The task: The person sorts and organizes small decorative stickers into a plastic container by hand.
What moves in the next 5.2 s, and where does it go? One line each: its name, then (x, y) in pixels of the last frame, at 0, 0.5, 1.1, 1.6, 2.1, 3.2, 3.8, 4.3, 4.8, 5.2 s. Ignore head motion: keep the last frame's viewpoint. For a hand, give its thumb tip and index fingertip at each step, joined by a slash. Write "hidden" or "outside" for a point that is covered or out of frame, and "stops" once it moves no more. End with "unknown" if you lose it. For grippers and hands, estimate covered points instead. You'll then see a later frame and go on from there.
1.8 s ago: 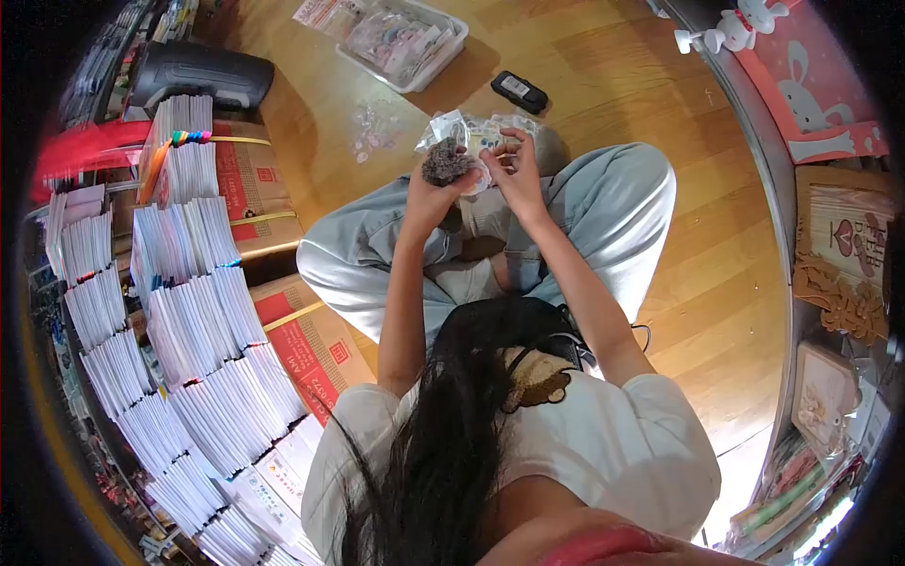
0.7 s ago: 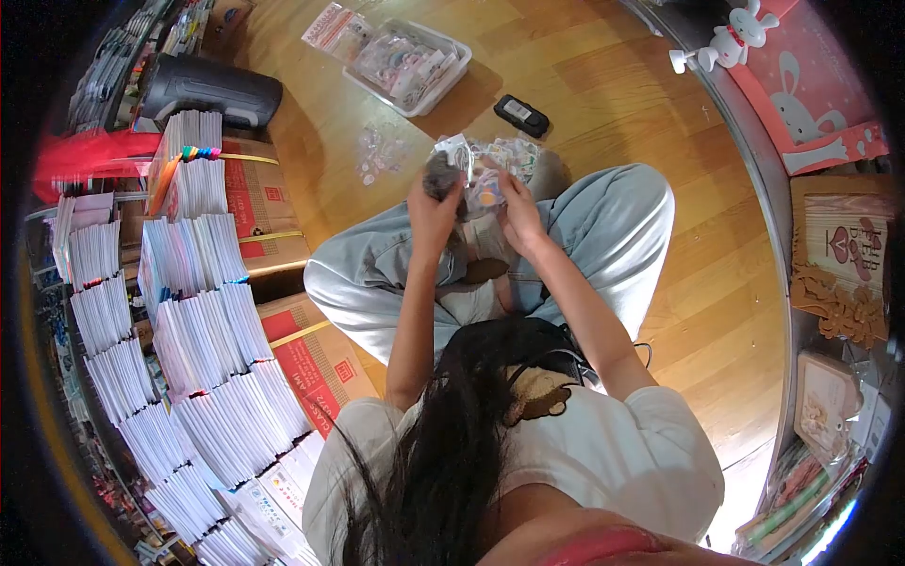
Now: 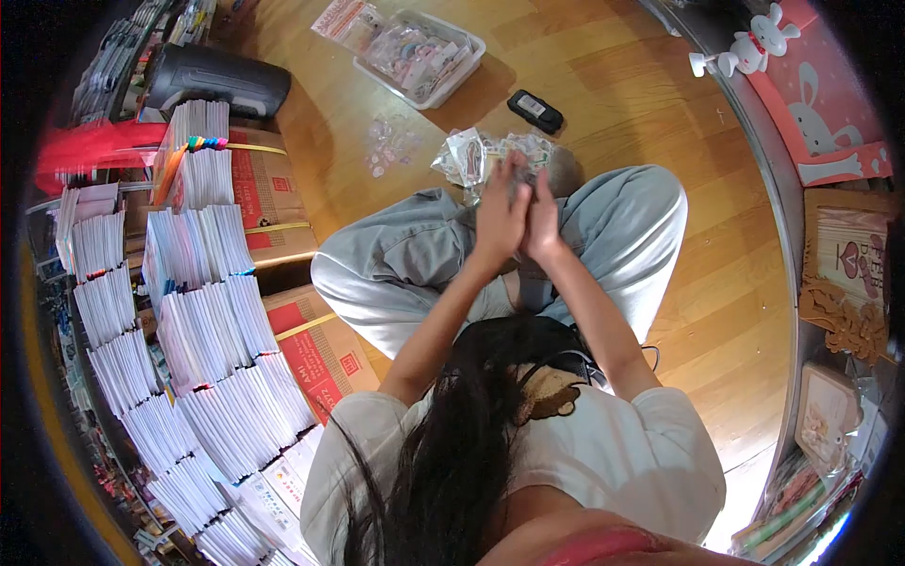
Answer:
gray cleaning cloth: (520, 178) (524, 188) (399, 163) (329, 203) stops
white plastic container of sticker packets: (419, 58) (419, 58) (419, 58) (419, 58) (419, 58) (399, 71) (376, 122) (379, 153) (352, 166) (352, 166)
small clear packet with blue and yellow sticker: hidden hidden (492, 177) (613, 136) (594, 138) hidden (575, 142) stops
bunch of clear packets with pink stickers: (392, 143) (392, 143) (392, 143) (392, 143) (393, 144) (293, 194) (299, 188) (306, 180) (366, 189) (374, 184)
left hand: (529, 186)/(514, 155) (533, 194)/(523, 161) (372, 140)/(374, 137) (398, 147)/(364, 131) (406, 151)/(394, 144) (301, 186)/(306, 183) (308, 182)/(313, 178) (309, 179)/(320, 175) (356, 178)/(378, 175) (341, 169)/(385, 174)
right hand: (547, 168)/(509, 157) (544, 168)/(509, 160) (498, 163)/(502, 151) (613, 122)/(626, 116) (601, 114)/(607, 100) (443, 97)/(444, 97) (404, 164)/(416, 162) (421, 189)/(435, 188) (372, 170)/(386, 163) (386, 177)/(395, 161)

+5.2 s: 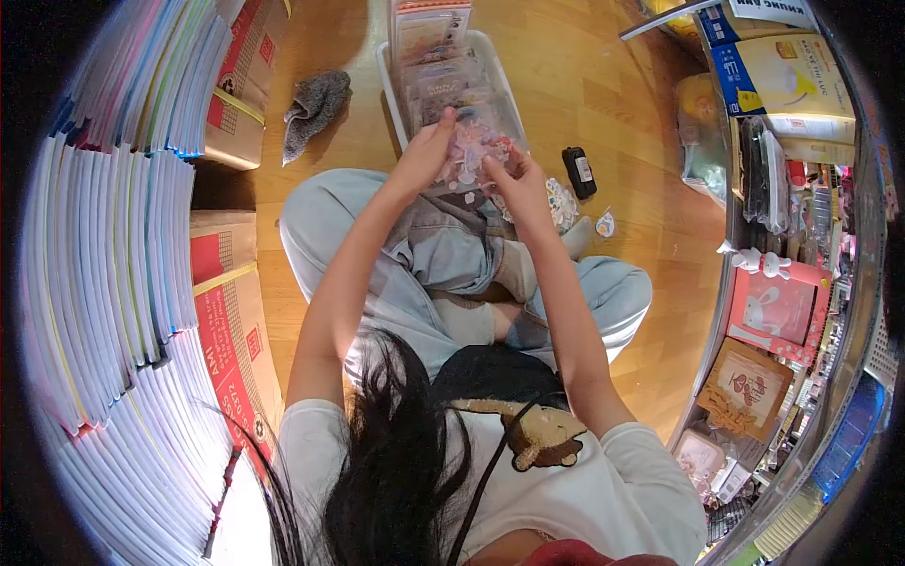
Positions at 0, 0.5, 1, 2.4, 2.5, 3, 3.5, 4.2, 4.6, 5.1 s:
bunch of clear packets with pink stickers: (474, 156) (484, 157) (484, 149) (407, 86) (406, 83) hidden hidden hidden hidden hidden
yellow sticker packet: (547, 207) (547, 207) (547, 207) (547, 207) (547, 207) (547, 207) (547, 207) (573, 145) (420, 58) hidden
left hand: (449, 107)/(471, 147) (465, 148)/(475, 124) (457, 136)/(464, 99) (396, 70)/(400, 69) (395, 68)/(398, 66) (388, 65)/(388, 58) (374, 56)/(365, 41) (376, 72)/(370, 62) (393, 73)/(385, 67) (380, 68)/(387, 66)
right hand: (486, 157)/(489, 143) (498, 162)/(504, 143) (497, 160)/(494, 165) (426, 102)/(432, 97) (422, 103)/(426, 98) (495, 141)/(492, 133) (577, 211)/(582, 200) (596, 143)/(588, 132) (440, 30)/(455, 20) (393, 38)/(404, 37)

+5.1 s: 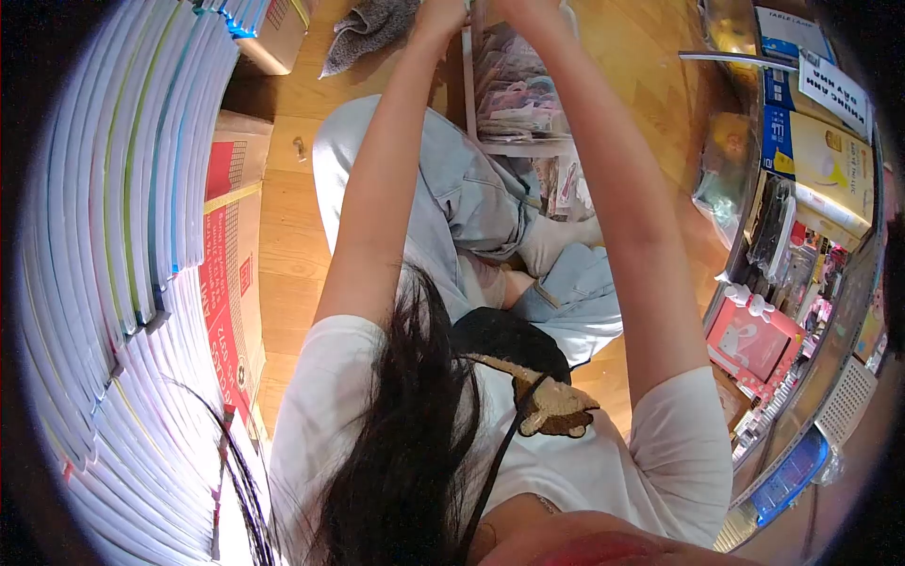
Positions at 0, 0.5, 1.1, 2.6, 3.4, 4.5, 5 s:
white rectangular sticker packet: (566, 180) (566, 180) (566, 180) (565, 175) (623, 134) (528, 10) hidden
left hand: (460, 5)/(464, 5) (479, 12)/(471, 15) (475, 9)/(468, 11) outside outside outside (479, 20)/(457, 16)
right hand: outside outside (610, 184)/(609, 176) (556, 193)/(575, 172) (638, 153)/(634, 149) (546, 4)/(551, 11) outside/(515, 3)

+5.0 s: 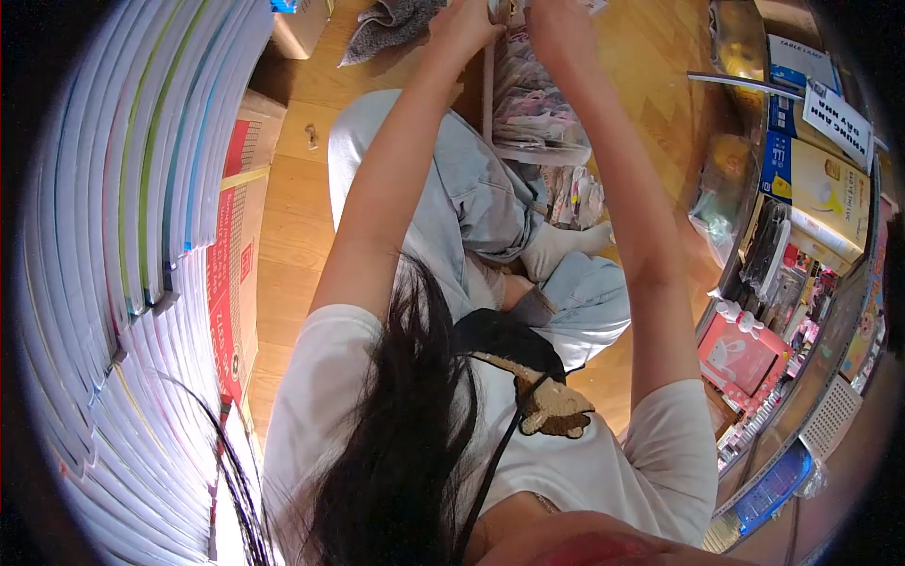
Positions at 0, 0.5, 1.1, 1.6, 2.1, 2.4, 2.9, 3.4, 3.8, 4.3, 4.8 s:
purple sticker packet with white backing: hidden hidden hidden hidden hidden hidden hidden hidden (584, 190) (588, 201) (620, 157)
left hand: (506, 26)/(484, 19) (492, 10)/(481, 5) (512, 72)/(490, 50) (508, 9)/(496, 22) (518, 2)/(488, 4) (516, 20)/(493, 3) (507, 16)/(492, 3) (508, 15)/(492, 2) (499, 13)/(483, 2) outside (613, 135)/(623, 119)
right hand: (543, 10)/(545, 14) outside (602, 201)/(601, 192) (577, 96)/(577, 91) (525, 22)/(536, 19) (619, 112)/(624, 109) (566, 204)/(584, 194) (574, 199)/(582, 190) (571, 201)/(585, 181) (588, 209)/(596, 200) (635, 162)/(628, 143)

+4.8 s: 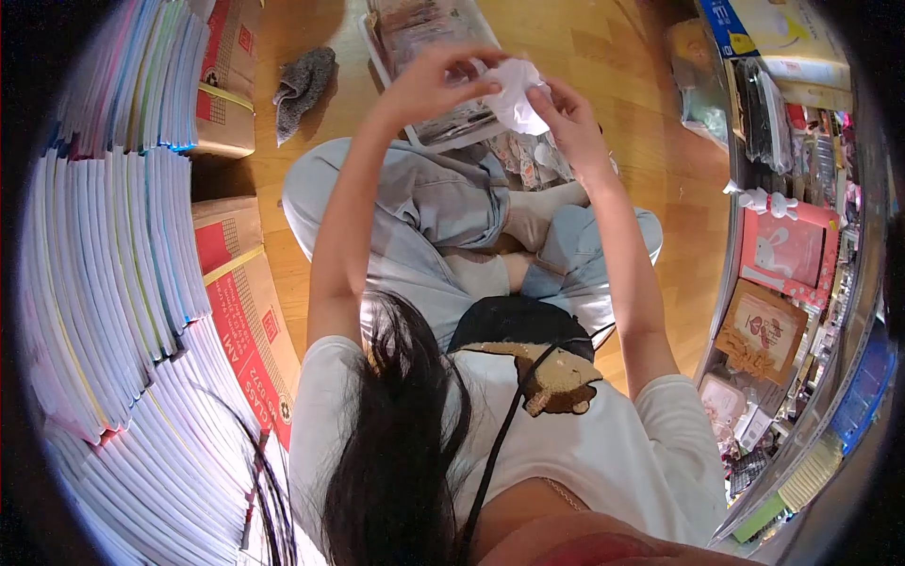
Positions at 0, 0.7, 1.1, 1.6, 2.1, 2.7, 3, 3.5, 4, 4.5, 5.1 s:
purple sticker packet with white backing: (516, 96) outside (364, 12) hidden hidden hidden hidden hidden hidden hidden hidden
pastel sticker packet with white backing: hidden hidden hidden hidden hidden hidden hidden (548, 156) (554, 156) (517, 71) (357, 27)
left hand: (491, 81)/(497, 61) (359, 18)/(337, 13) (378, 29)/(365, 34) (364, 26)/(356, 35) (359, 22)/(355, 32) (351, 33)/(352, 31) (367, 31)/(365, 30) (366, 33)/(363, 30) (366, 33)/(363, 32) (346, 29)/(351, 31) (328, 18)/(351, 15)
right hand: (529, 92)/(525, 78) outside outside outside (375, 10)/(376, 8) (363, 8)/outside (362, 7)/outside (548, 167)/(559, 145) (568, 150)/(574, 150) (543, 49)/(536, 54) (376, 12)/(379, 4)

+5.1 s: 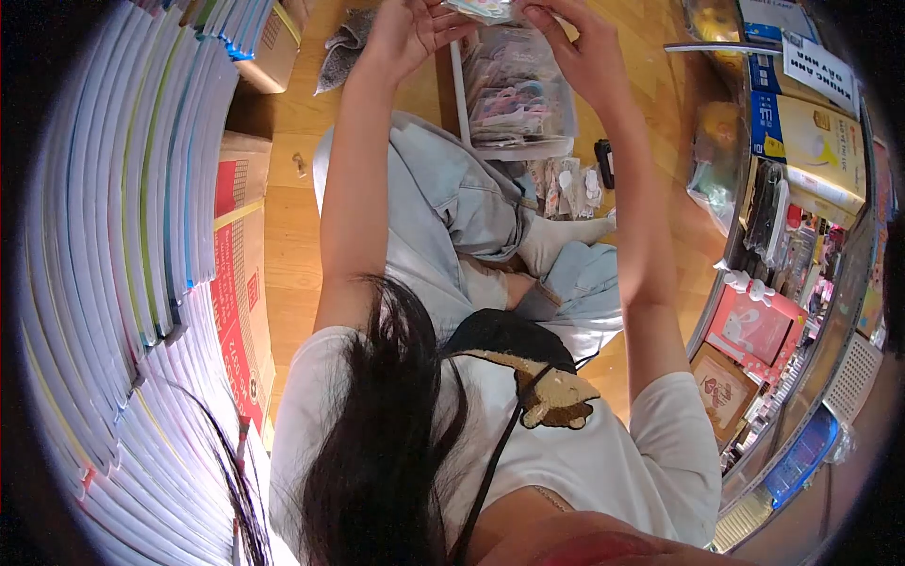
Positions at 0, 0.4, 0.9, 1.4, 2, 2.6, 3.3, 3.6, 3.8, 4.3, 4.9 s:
clear packet with round stickers: hidden hidden hidden hidden (570, 185) (570, 185) (573, 185) (586, 193) (605, 180) (541, 127) (486, 56)
left hand: outside (463, 11)/(460, 11) (443, 23)/(431, 22) (439, 28)/(432, 20) (477, 63)/(461, 60) (460, 34)/(454, 49) (448, 13)/(439, 21) (462, 0)/(461, 10) (538, 30)/(536, 37) (540, 117)/(532, 105) (471, 63)/(452, 53)
right hand: (526, 8)/(525, 0) outside (476, 13)/(480, 10) (457, 21)/outside (594, 173)/(601, 161) (579, 211)/(588, 200) (571, 209)/(578, 200) (606, 201)/(602, 195) (638, 195)/(627, 191) (572, 128)/(558, 119) (499, 47)/(507, 45)

